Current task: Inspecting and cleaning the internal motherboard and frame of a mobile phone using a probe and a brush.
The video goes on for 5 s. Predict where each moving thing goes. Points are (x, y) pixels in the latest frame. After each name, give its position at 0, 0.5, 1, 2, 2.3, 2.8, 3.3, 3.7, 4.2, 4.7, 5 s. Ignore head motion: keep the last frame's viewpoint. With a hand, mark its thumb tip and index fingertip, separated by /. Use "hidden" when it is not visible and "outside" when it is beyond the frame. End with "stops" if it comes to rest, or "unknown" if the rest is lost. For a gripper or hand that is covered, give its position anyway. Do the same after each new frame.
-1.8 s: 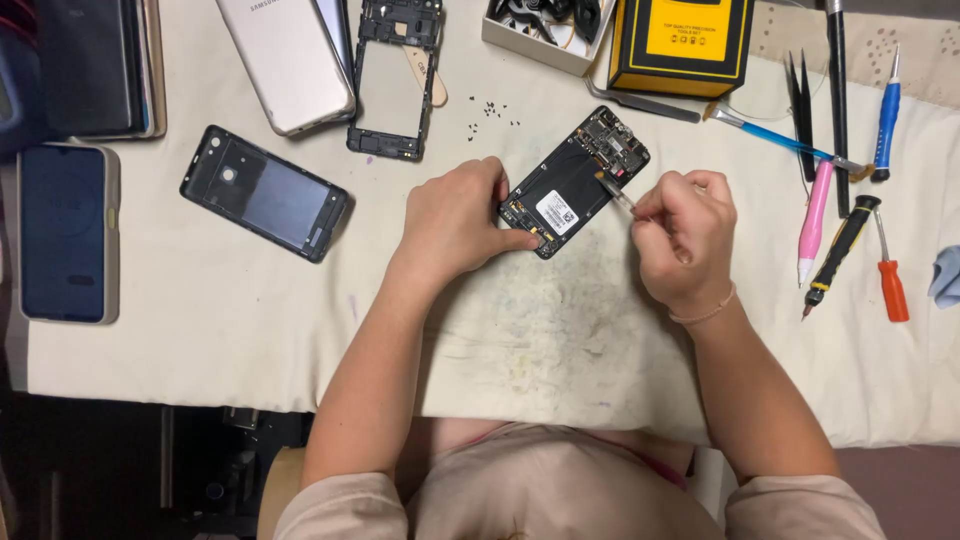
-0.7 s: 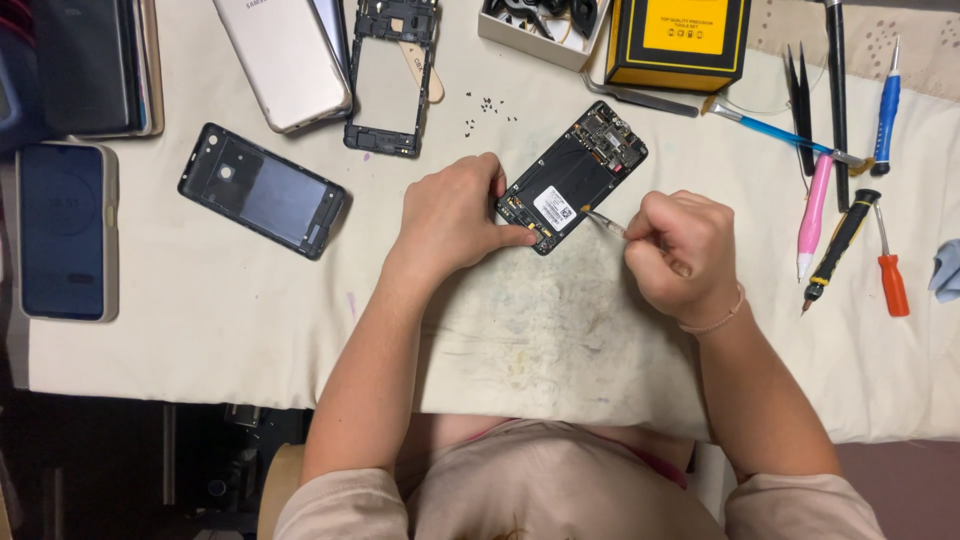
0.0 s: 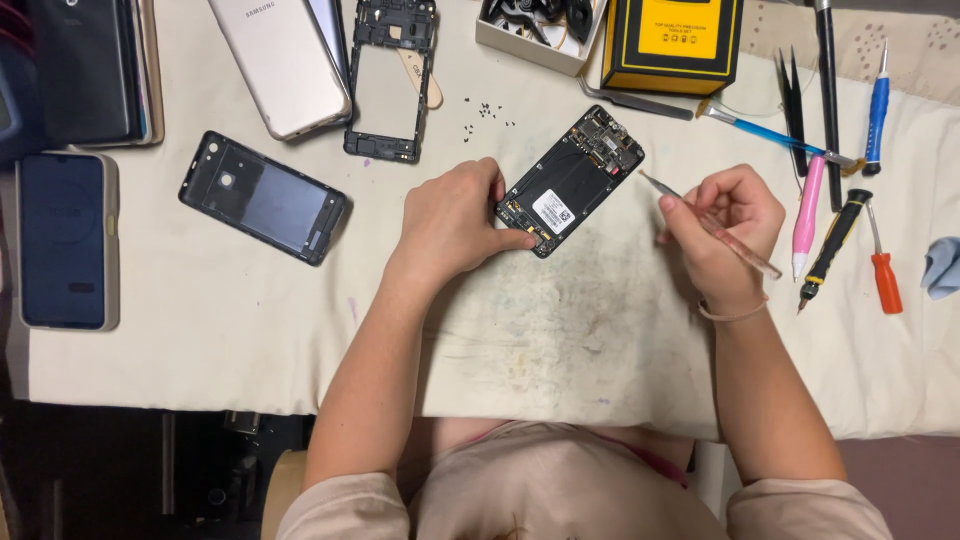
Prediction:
small clear-handled brush: (708, 224) (680, 226) (673, 225) (643, 255) (624, 276) (613, 286) (623, 257) (616, 267) (613, 265) (610, 277) (595, 269)
left hand: (535, 243)/(491, 206) (532, 251)/(494, 207) (531, 252)/(494, 208) (529, 253)/(494, 206) (527, 252)/(494, 204) (502, 230)/(494, 206) (491, 223)/(494, 208) stops
right hand: (665, 195)/(699, 208) (643, 207)/(641, 193) (636, 205)/(630, 196) (606, 234)/(601, 227) (586, 256)/(578, 252) (573, 269)/(561, 267) (592, 250)/(583, 250) (588, 254)/(573, 254) (589, 252)/(572, 254) (581, 265)/(568, 267) (568, 253)/(551, 250)

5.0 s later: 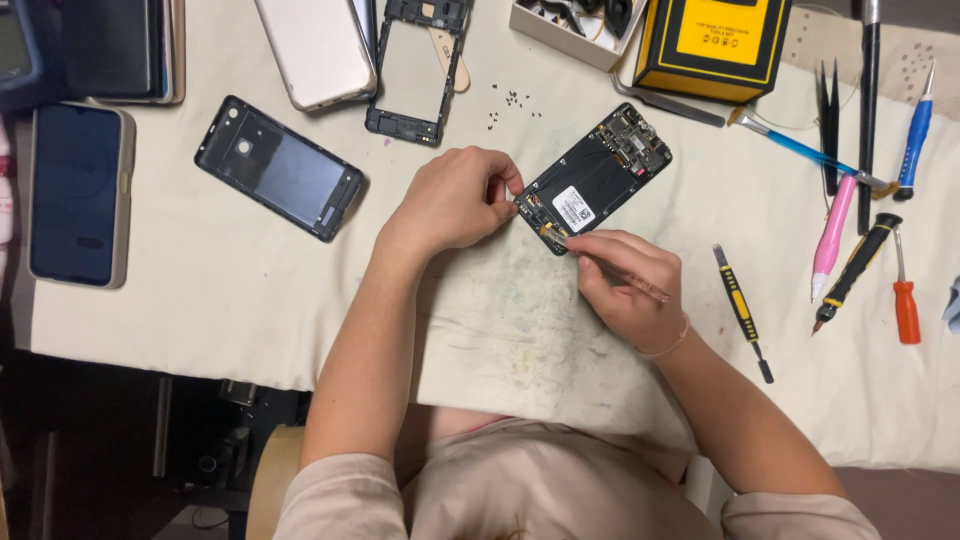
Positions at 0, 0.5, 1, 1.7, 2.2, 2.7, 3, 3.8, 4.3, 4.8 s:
small clear-handled brush: (610, 268) (606, 249) (601, 223) (593, 231) (586, 233) (609, 159) (584, 161) (627, 128) (652, 112) (636, 132)
right hand: (585, 249)/(567, 245) (582, 234)/(568, 228) (577, 211)/(565, 207) (568, 220)/(555, 217) (562, 222)/(548, 219) (585, 148)/(580, 148) (562, 147)/(554, 173) (601, 115)/(601, 138) (629, 97)/(624, 122) (617, 114)/(610, 135)

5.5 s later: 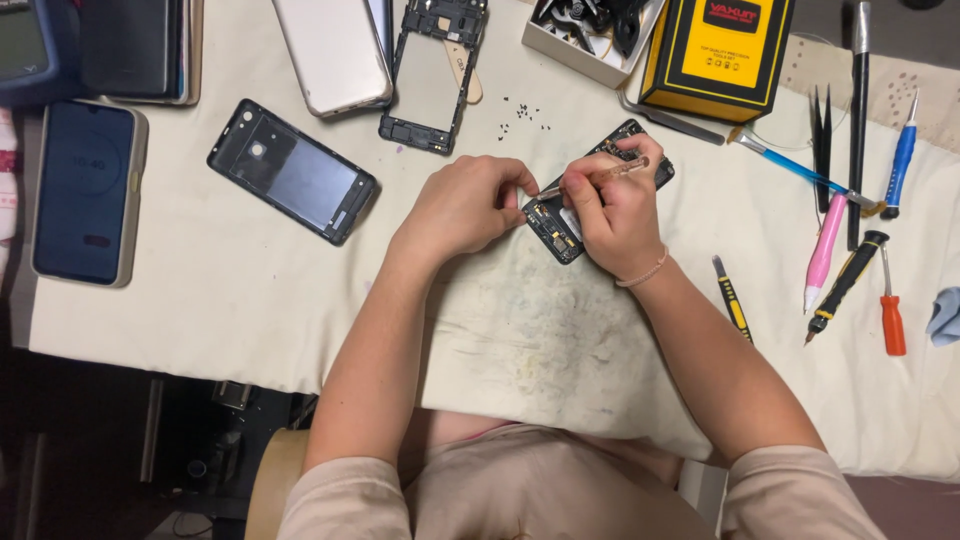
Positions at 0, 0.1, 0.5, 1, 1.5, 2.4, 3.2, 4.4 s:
small clear-handled brush: (593, 180) (594, 180) (586, 192) (604, 179) (601, 181) (655, 149) (638, 221) (648, 248)
right hand: (565, 169)/(566, 198) (568, 171)/(563, 194) (556, 181)/(552, 200) (585, 172)/(579, 200) (580, 171)/(571, 194) (640, 134)/(623, 162) (625, 217)/(626, 216) (640, 242)/(640, 244)

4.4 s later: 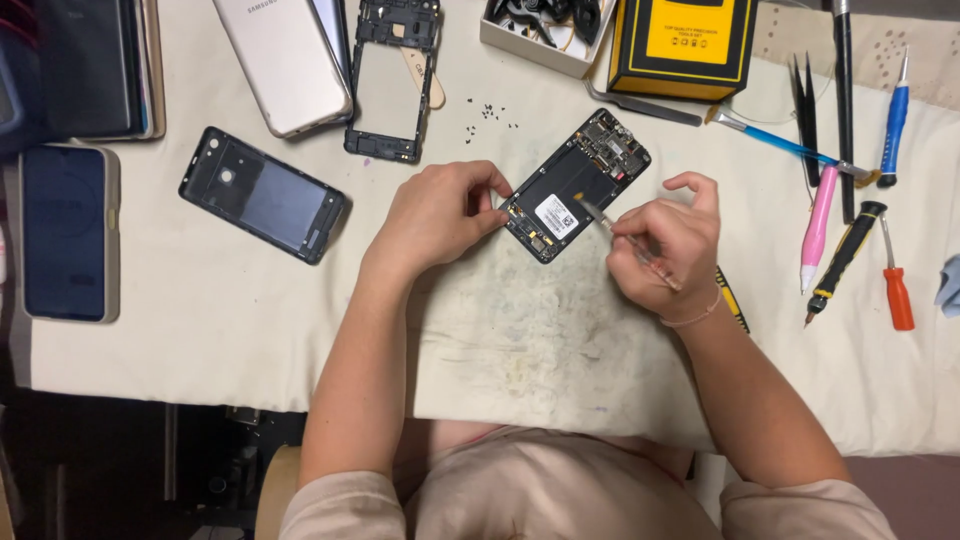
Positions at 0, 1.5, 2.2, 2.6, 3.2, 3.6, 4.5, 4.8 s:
opened black phone with exposed motherboard: (574, 185) (577, 187) (597, 173) (595, 169) (584, 188) (588, 188) (592, 213) (593, 225)
small clear-handled brush: (627, 241) (682, 211) (659, 257) (655, 265) (647, 278) stops
left hand: (497, 220)/(506, 199) (551, 202)/(554, 149) (603, 234)/(620, 172) (596, 216)/(617, 171) (542, 178)/(572, 166) (553, 190)/(561, 161) (576, 175)/(584, 163) (583, 192)/(587, 165)
right hand: (618, 237)/(618, 238) (692, 231)/(670, 212) (706, 216)/(670, 196) (668, 195)/(635, 167) (657, 183)/(652, 156) (597, 190)/(641, 153) (621, 188)/(635, 145) (620, 195)/(628, 169)

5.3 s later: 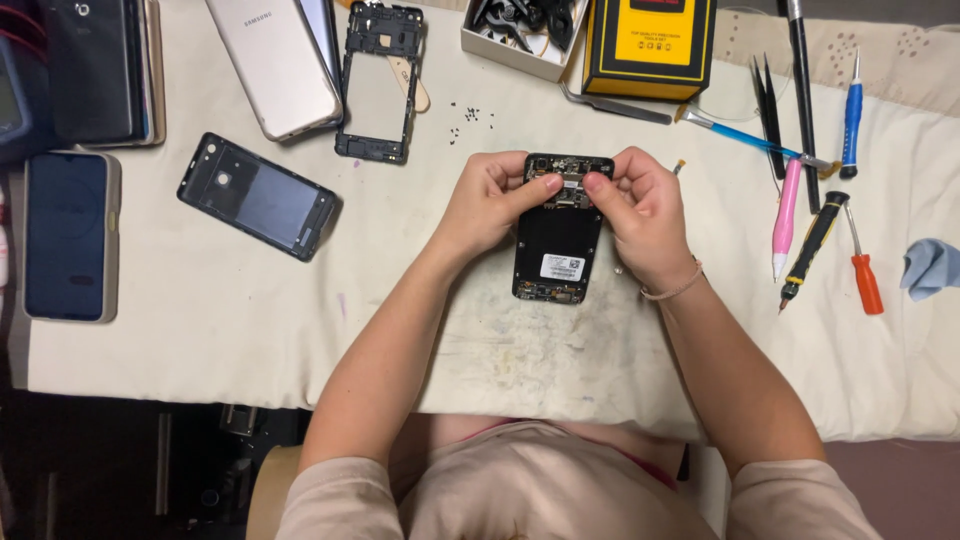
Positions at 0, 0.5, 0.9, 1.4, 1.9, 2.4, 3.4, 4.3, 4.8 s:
opened black phone with exposed motherboard: (561, 228) (554, 222) (543, 199) (543, 170) (547, 174) (547, 175) (549, 173) (552, 184) (549, 188)
small clear-handled brush: (674, 174) (674, 174) (640, 163) (698, 197) (614, 197) (603, 205) (580, 215) (613, 195) (611, 204)
left hand: (558, 180)/(560, 182) (551, 167)/(563, 168) (527, 142)/(544, 130) (523, 131)/(518, 109) (538, 136)/(531, 110) (538, 135)/(532, 115) (539, 132)/(538, 118) (542, 149)/(543, 124) (540, 164)/(549, 130)
right hand: (590, 175)/(592, 183) (637, 154)/(691, 143) (642, 186)/(628, 156) (690, 170)/(675, 151) (600, 183)/(591, 170) (596, 196)/(586, 173) (578, 215)/(561, 197) (612, 197)/(602, 183) (619, 207)/(610, 206)

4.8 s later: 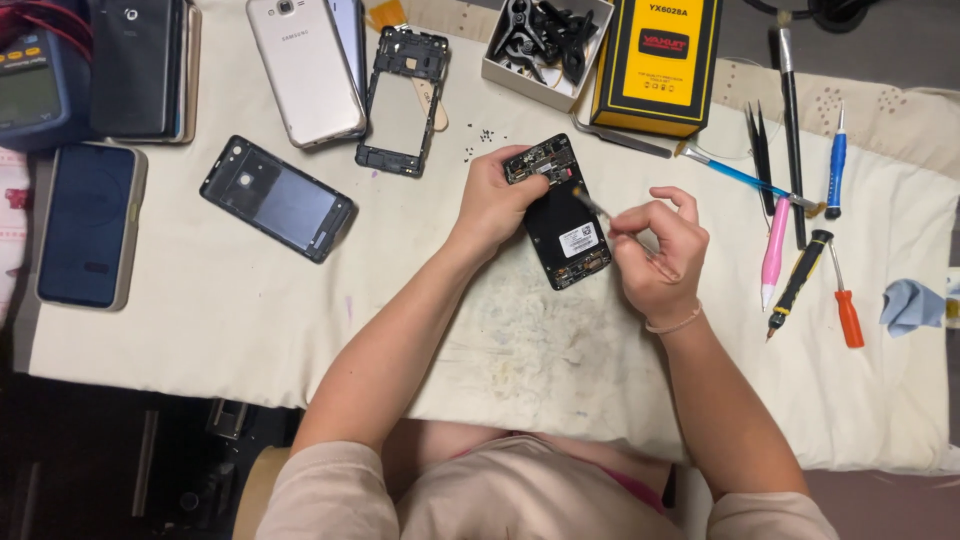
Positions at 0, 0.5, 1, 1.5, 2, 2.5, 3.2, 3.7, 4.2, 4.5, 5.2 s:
opened black phone with exposed motherboard: (558, 212) (556, 187) (556, 186) (556, 187) (549, 201) (551, 197) (573, 189) (578, 202) (577, 195) (575, 198) (564, 166)
small clear-handled brush: (617, 229) (599, 213) (590, 238) (591, 253) (635, 263) (755, 264) stops
blue-handled brush: (750, 181) (750, 181) (750, 181) (750, 181) (750, 181) (750, 181) (739, 173) (853, 193) (861, 206) stops
long black-handled brush: (792, 131) (792, 131) (792, 131) (792, 131) (792, 131) (792, 131) (792, 131) (792, 131) (903, 164) outside (712, 246)
left hand: (550, 188)/(560, 158) (538, 165)/(537, 137) (537, 164)/(536, 139) (541, 167)/(539, 141) (519, 181)/(515, 164) (523, 206)/(526, 185) (560, 207)/(563, 159) (574, 199)/(579, 179) (566, 195)/(574, 169) (565, 196)/(573, 172) (556, 184)/(557, 144)
right hand: (623, 233)/(615, 231) (598, 222)/(590, 207) (584, 241)/(575, 237) (584, 254)/(577, 253) (625, 264)/(613, 260) (792, 291)/(842, 271) (751, 191)/(761, 178) (845, 222)/(871, 213) (924, 188)/(948, 188) outside (657, 201)/(636, 199)

